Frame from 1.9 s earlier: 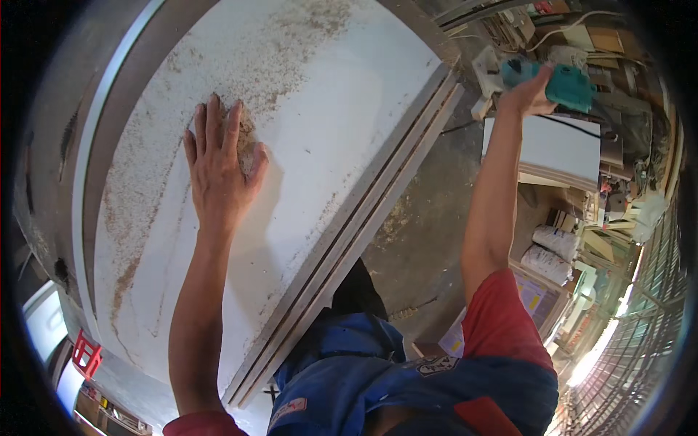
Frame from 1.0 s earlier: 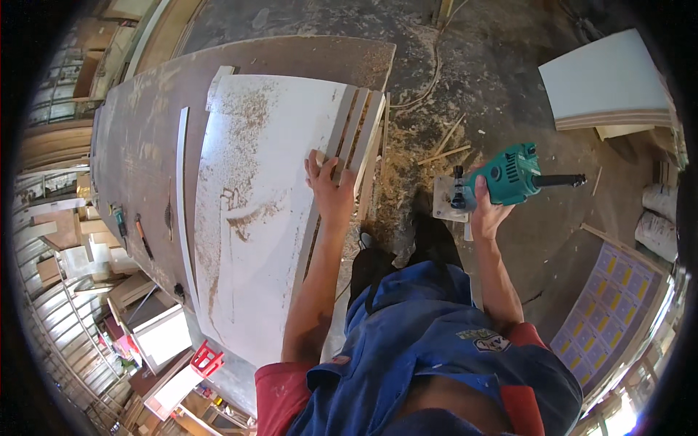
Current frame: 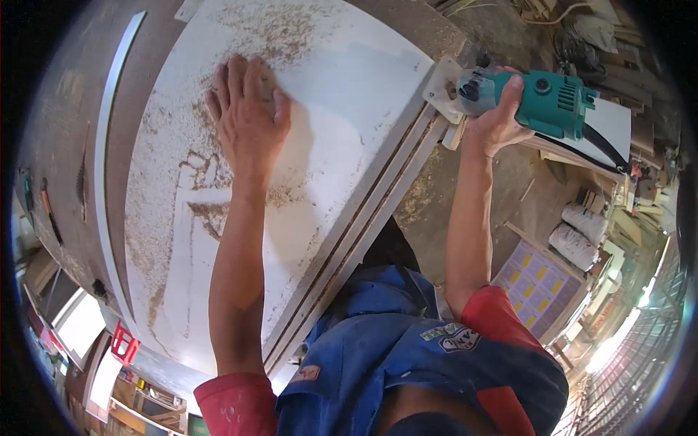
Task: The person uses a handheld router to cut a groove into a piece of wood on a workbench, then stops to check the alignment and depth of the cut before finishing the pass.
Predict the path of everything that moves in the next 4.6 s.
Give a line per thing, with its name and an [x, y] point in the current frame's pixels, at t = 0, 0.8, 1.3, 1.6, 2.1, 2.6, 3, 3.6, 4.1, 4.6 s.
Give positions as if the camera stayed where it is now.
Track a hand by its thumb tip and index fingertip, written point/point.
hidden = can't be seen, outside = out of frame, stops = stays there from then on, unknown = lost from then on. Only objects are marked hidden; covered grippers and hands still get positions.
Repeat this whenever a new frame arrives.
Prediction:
teal handheld trim router: [526, 99] [509, 75] [512, 66] [515, 61] [513, 68] [501, 93] [477, 134] [446, 150] [381, 247] [319, 338]
left hand: [272, 93]/[253, 62] [281, 96]/[253, 58] [278, 92]/[254, 56] [278, 92]/[254, 56] [278, 90]/[253, 54] [280, 85]/[254, 54] [273, 91]/[253, 62] [186, 331]/[161, 320] [184, 320]/[162, 312] [189, 314]/[165, 308]
right hand: [515, 78]/[516, 73] [493, 54]/[498, 55] [498, 45]/[508, 47] [501, 39]/[517, 40] [497, 46]/[507, 47] [482, 69]/[490, 69] [449, 116]/[471, 109] [423, 128]/[458, 115] [344, 243]/[389, 225] [290, 334]/[320, 328]

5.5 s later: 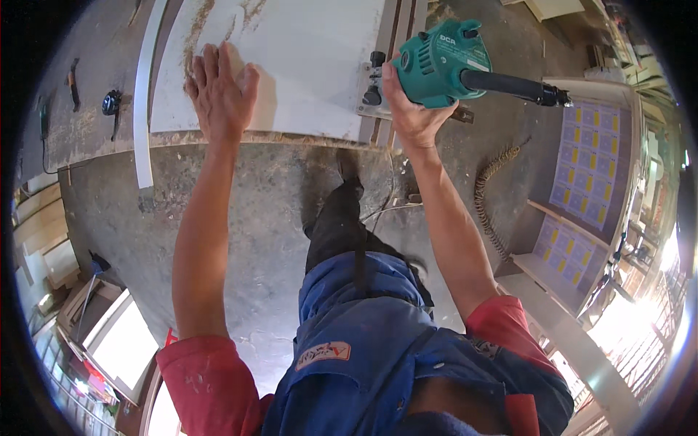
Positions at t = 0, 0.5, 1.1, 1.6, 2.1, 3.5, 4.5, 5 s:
teal handheld trim router: [430, 69] [425, 182] [424, 280] [403, 292] [408, 247] [421, 214] [518, 189] [535, 184]
left hand: [250, 66]/[222, 43] [254, 64]/[227, 41] [418, 297]/[443, 269] [391, 282]/[406, 274] [366, 198]/[380, 178] [360, 85]/[375, 49] [347, 118]/[347, 65] [249, 161]/[248, 148]
right hand: [383, 70]/[399, 60] [373, 183]/[394, 155] [393, 285]/[414, 263] [383, 294]/[407, 277] [395, 255]/[409, 248] [412, 217]/[412, 223] [515, 182]/[513, 169] [550, 174]/[533, 155]

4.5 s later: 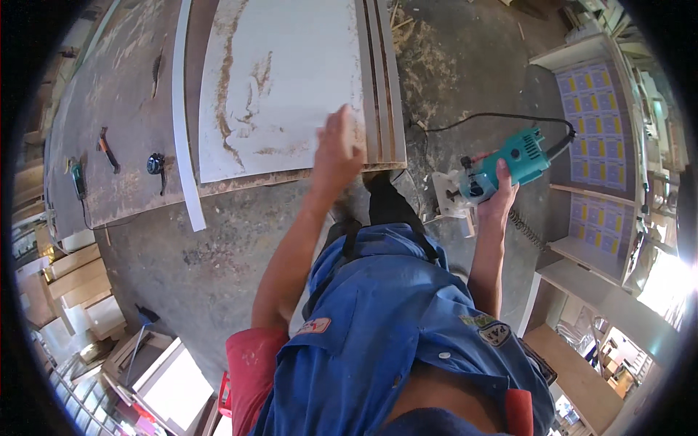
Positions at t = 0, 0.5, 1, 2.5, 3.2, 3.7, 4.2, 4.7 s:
teal handheld trim router: [505, 168] [511, 157] [512, 181] [516, 213] [514, 216] [514, 211] stops
left hand: [357, 149]/[346, 108] [287, 198]/[284, 188] [256, 266]/[267, 262] unknown
right hand: [499, 162]/[498, 153] [519, 144]/[504, 134] [517, 169]/[510, 165] [521, 202]/[515, 195] [521, 205]/[514, 199] [521, 200]/[514, 193] stops

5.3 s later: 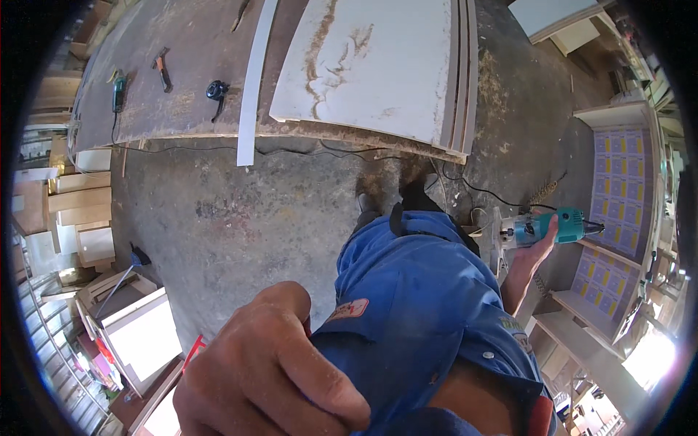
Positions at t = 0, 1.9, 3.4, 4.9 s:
teal handheld trim router: [544, 228] [550, 230] [519, 182] [480, 99]
right hand: [555, 217]/[549, 213] [553, 222]/[546, 218] [536, 212]/[554, 191] [494, 92]/[497, 75]

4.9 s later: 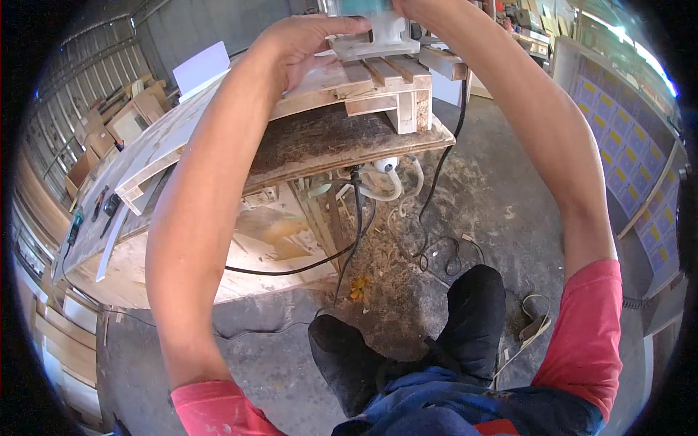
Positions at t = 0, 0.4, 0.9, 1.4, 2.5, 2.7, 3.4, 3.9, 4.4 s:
teal handheld trim router: [369, 13] [378, 42] [371, 42] [353, 17] [359, 43] [355, 31] [355, 35] [353, 23] [347, 17]
left hand: [369, 26]/[363, 26] [352, 34]/[353, 35] [343, 34]/[345, 36] [352, 42]/[348, 42] [344, 52]/[334, 50] [353, 52]/[339, 36] [351, 53]/[336, 47] [347, 53]/[334, 53] [341, 68]/[321, 44]
right hand: outside outside outside outside [505, 44]/[500, 55] [467, 68]/[463, 78] [456, 76]/[461, 86] outside outside

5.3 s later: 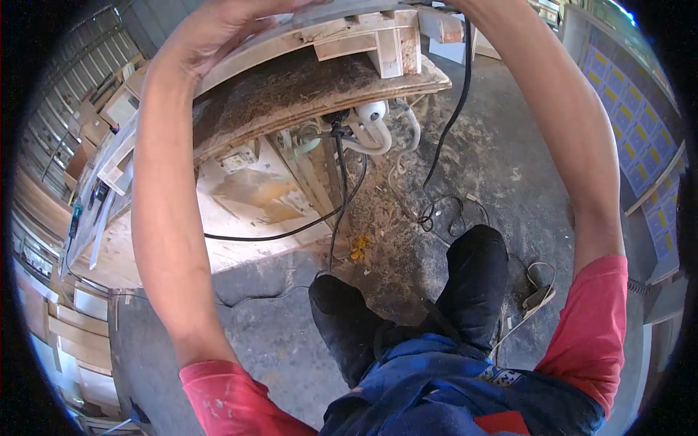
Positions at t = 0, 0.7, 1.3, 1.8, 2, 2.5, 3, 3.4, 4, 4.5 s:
teal handheld trim router: [344, 5] outside outside outside outside outside outside outside hidden hidden
left hand: outside/[313, 0] outside outside outside outside outside outside/[333, 10] outside/[327, 12] outside/[325, 7] [309, 1]/[307, 3]

